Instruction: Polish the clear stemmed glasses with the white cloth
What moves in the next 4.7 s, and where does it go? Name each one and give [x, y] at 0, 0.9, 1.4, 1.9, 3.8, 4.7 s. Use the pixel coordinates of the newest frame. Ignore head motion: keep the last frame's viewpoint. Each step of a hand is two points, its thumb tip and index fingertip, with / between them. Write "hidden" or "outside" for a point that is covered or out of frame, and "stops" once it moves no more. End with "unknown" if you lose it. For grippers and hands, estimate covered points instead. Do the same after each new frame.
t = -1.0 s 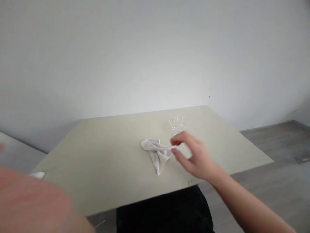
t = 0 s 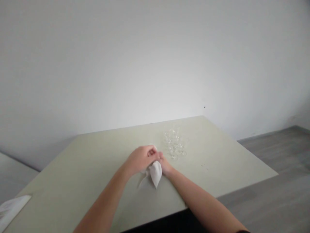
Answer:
white cloth: [154, 173] hidden hidden [149, 170] hidden [153, 151]
bunch of clear stemmed glasses: [172, 136] [170, 134] [131, 137] [114, 146] [111, 149] [111, 149]
clear stemmed glass: [180, 150] [180, 150] [180, 150] [180, 150] [112, 173] [107, 169]
clear stemmed glass: [172, 151] [172, 151] [172, 151] [172, 151] [97, 178] [91, 168]
left hand: [161, 155]/[158, 154] [168, 131]/[171, 130] [129, 135]/[130, 133] [114, 142]/[112, 140] [98, 169]/[100, 168] [155, 162]/[152, 155]

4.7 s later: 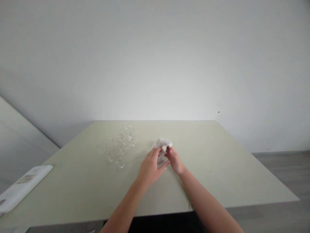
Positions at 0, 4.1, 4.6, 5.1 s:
white cloth: [163, 148] [164, 161] [163, 152] [165, 161]
clear stemmed glass: [120, 157] [159, 156] [157, 150] [160, 154]
left hand: [164, 158]/[162, 151] [160, 154]/[158, 155] [156, 151]/[155, 148] [161, 155]/[161, 149]
right hand: [169, 149]/[161, 145] [161, 157]/[159, 151] [162, 155]/[160, 145] [160, 159]/[160, 150]

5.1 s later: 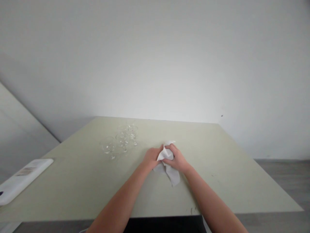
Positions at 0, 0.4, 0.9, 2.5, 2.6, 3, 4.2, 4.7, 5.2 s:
white cloth: [167, 162] [167, 162] [168, 164] [163, 150] [169, 156] [170, 160] [172, 161] [172, 163] [172, 164]
clear stemmed glass: [162, 154] [163, 153] [163, 154] [160, 154] [163, 154] [164, 154] [165, 154] [165, 155] [158, 145]
left hand: [163, 155]/[163, 149] [162, 154]/[163, 149] [162, 154]/[163, 150] [160, 151]/[161, 149] [161, 152]/[163, 151] [162, 152]/[165, 151] [163, 153]/[167, 151] [165, 156]/[172, 149] [168, 149]/[162, 141]
right hand: [163, 159]/[163, 149] [165, 155]/[164, 148] [166, 153]/[166, 149] [169, 152]/[167, 145] [168, 155]/[168, 152] [169, 156]/[171, 157] [168, 154]/[168, 157] [168, 156]/[171, 158] unknown

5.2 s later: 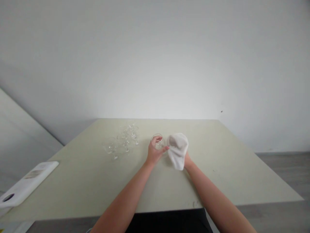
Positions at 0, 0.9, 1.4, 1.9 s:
left hand: [169, 147]/[163, 139] [161, 143]/[164, 136] [164, 143]/[165, 138] [160, 144]/[163, 137]

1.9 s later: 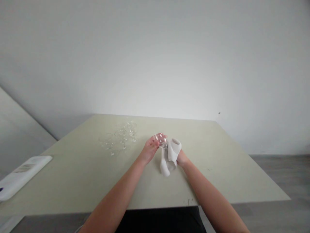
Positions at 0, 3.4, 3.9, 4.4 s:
white cloth: [171, 155] [170, 151] [167, 159] [167, 157]
clear stemmed glass: [161, 140] [187, 133] stops
clear stemmed glass: [107, 144] [157, 144] [160, 150] [161, 148]
left hand: [158, 142]/[161, 135] [149, 144]/[148, 137] [158, 148]/[159, 147] [160, 148]/[161, 147]
right hand: [168, 146]/[167, 147] [167, 148]/[164, 141] [163, 154]/[160, 151] [162, 152]/[161, 148]

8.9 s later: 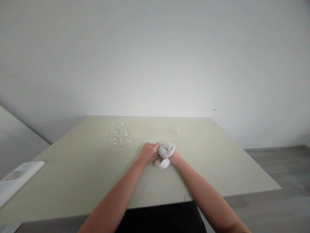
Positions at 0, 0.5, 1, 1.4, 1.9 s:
white cloth: [166, 154] [170, 147] [165, 156] stops
clear stemmed glass: [158, 151] [150, 138] [154, 139] stops
left hand: [157, 151]/[158, 149] [156, 140]/[154, 138] [157, 140]/[154, 135] [155, 140]/[155, 135] [157, 142]/[157, 137]
right hand: [161, 154]/[162, 155] [163, 145]/[163, 139] [158, 151]/[159, 152] stops

